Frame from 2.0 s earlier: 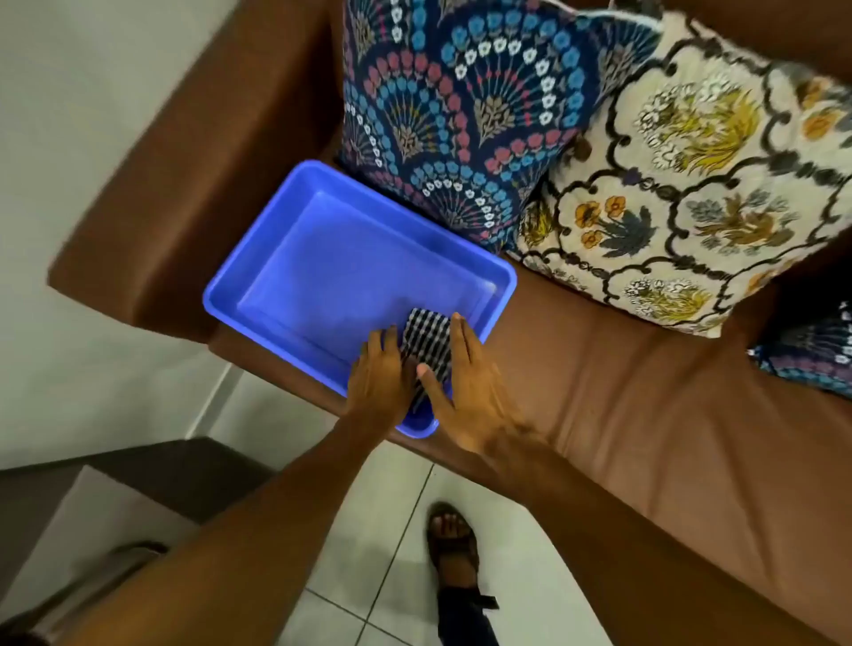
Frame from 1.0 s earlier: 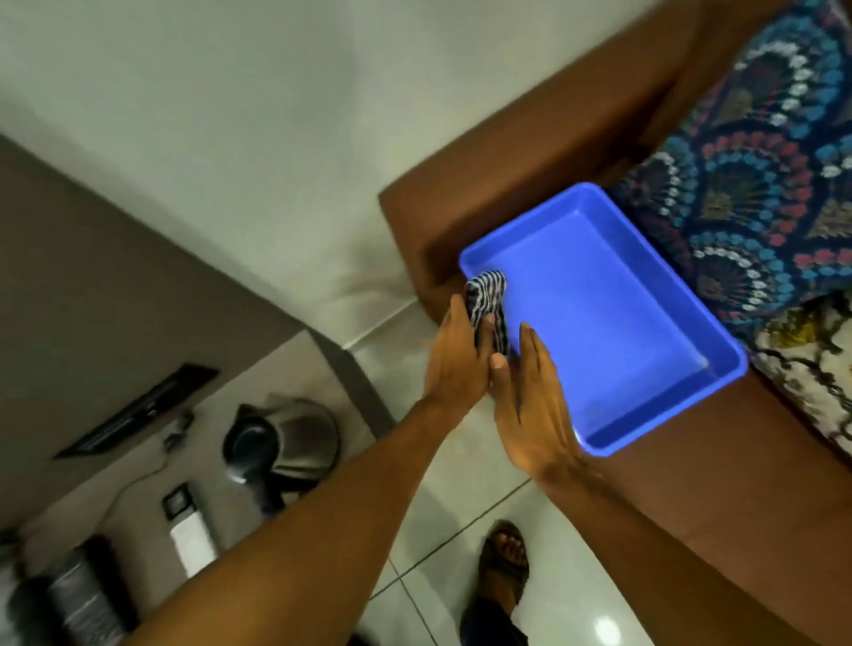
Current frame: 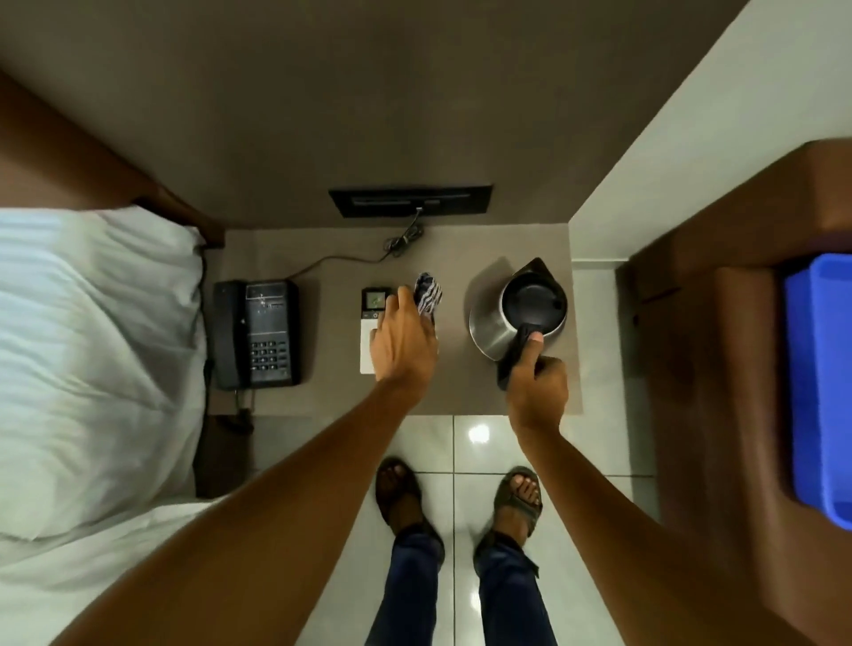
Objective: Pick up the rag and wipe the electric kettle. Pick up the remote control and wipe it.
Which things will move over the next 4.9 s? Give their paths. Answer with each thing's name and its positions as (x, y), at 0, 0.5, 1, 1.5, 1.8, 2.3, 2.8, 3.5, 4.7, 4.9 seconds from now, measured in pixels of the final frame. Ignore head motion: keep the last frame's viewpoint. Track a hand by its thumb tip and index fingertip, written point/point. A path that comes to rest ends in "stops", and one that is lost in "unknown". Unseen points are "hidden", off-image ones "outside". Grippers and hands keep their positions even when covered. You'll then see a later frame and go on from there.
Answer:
black-and-white checkered rag: (426, 298) (439, 287) (473, 285) (496, 332) (493, 282) (522, 314) (479, 264) (495, 290) (351, 301) (333, 301)
steel electric kettle with black handle: (519, 314) (529, 326) (490, 324) (493, 322) (491, 311) (501, 302) (515, 286) (505, 326) (497, 326) (497, 326)
left hand: (424, 314)/(413, 299) (435, 301)/(427, 273) (474, 324)/(484, 285) (486, 374)/(502, 341) (496, 329)/(504, 289) (513, 358)/(534, 327) (478, 284)/(495, 244) (484, 331)/(496, 296) (342, 321)/(338, 306) (328, 322)/(322, 304)
right hand: (535, 338)/(522, 360) (595, 341)/(551, 353) (548, 336)/(521, 336) (567, 336)/(532, 333) (561, 333)/(524, 321) (571, 327)/(536, 307) (573, 305)/(537, 313) (567, 335)/(533, 337) (543, 353)/(520, 353) (504, 430)/(497, 430)

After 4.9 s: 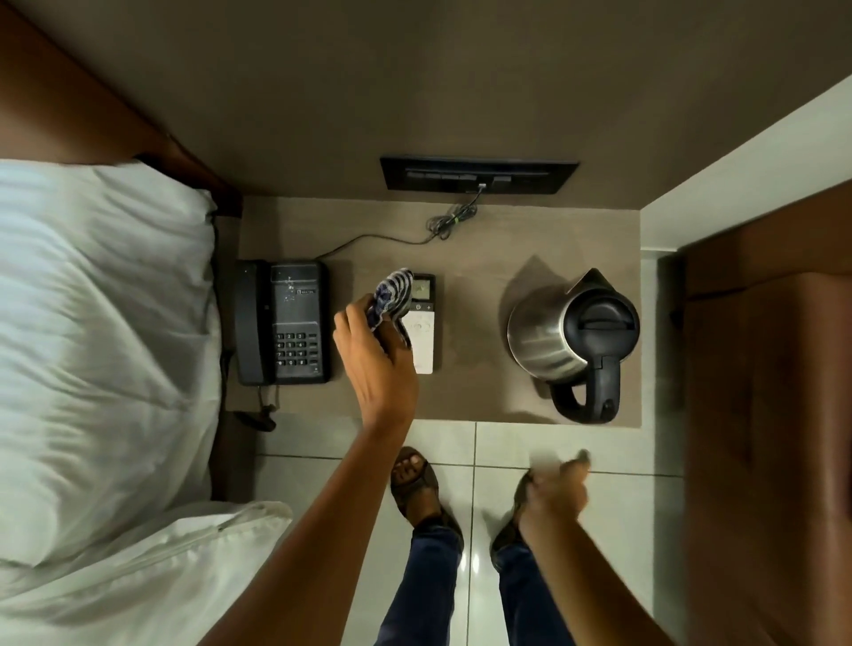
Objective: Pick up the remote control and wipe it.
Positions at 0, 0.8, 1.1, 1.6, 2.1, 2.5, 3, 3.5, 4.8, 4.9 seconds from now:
black-and-white checkered rag: (390, 298) (351, 303) (366, 286) (414, 258) (399, 246) (420, 348) (422, 267) (415, 311) (403, 407) (402, 407)
left hand: (384, 324)/(376, 301) (345, 325)/(336, 303) (359, 310)/(349, 284) (403, 288)/(422, 254) (385, 271)/(400, 241) (416, 366)/(423, 347) (414, 285)/(423, 267) (401, 312)/(413, 320) (384, 412)/(397, 405) (383, 410)/(397, 404)
right hand: (566, 447)/(552, 443) (393, 346)/(437, 315) (385, 348)/(416, 312) (436, 301)/(404, 297) (428, 304)/(397, 302) (432, 316)/(389, 327) (434, 306)/(403, 301) (441, 310)/(404, 310) (429, 315)/(428, 323) (429, 314)/(426, 320)

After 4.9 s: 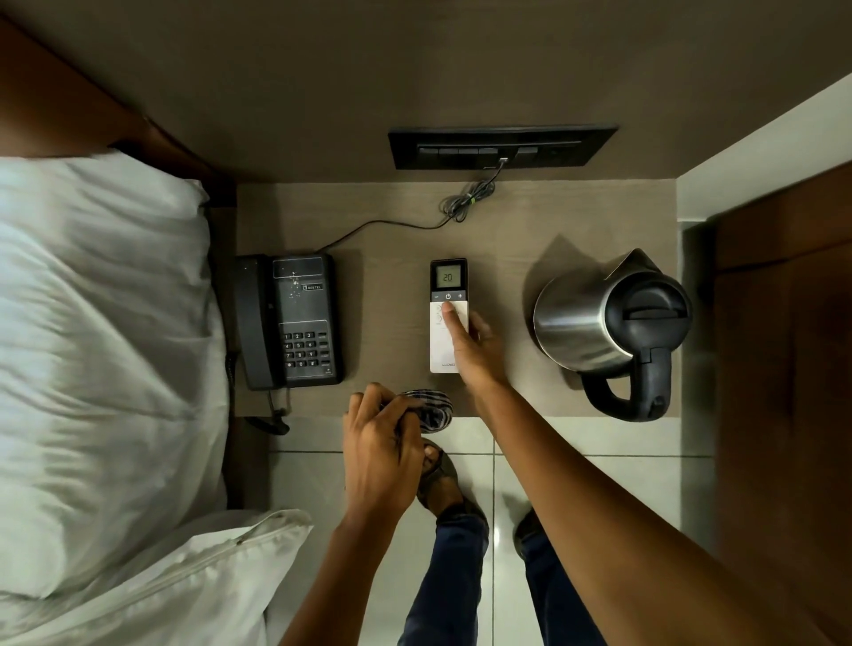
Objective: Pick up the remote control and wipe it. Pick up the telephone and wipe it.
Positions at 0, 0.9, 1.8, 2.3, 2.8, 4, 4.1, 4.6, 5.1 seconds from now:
black-and-white checkered rag: (425, 410) (412, 394) (295, 272) (290, 311) (296, 358) (294, 351) (298, 379) (294, 328) (308, 387)
left hand: (404, 415)/(419, 408) (389, 397)/(405, 397) (302, 305)/(304, 265) (281, 341)/(285, 302) (303, 395)/(308, 355) (310, 388)/(303, 348) (312, 418)/(306, 378) (311, 361)/(305, 323) (313, 419)/(310, 382)
right hand: (448, 306)/(444, 311) (438, 317)/(465, 305) (323, 323)/(330, 302) (330, 324)/(338, 302) (328, 322)/(336, 287) (327, 322)/(336, 291) (324, 322)/(334, 292) (331, 328)/(341, 309) (361, 301)/(345, 316)

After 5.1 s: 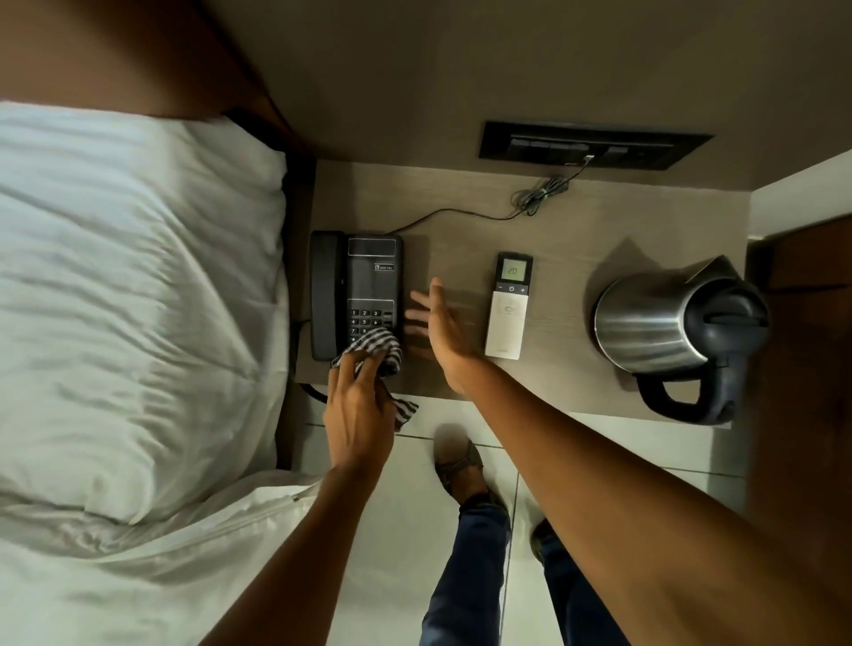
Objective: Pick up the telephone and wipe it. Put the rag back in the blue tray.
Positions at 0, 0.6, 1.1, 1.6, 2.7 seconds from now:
black-and-white checkered rag: (377, 360) (553, 304) hidden hidden outside
left hand: (379, 390)/(378, 355) (515, 287)/(540, 244) unknown
right hand: (435, 283)/(412, 296) (600, 197)/(528, 235) unknown

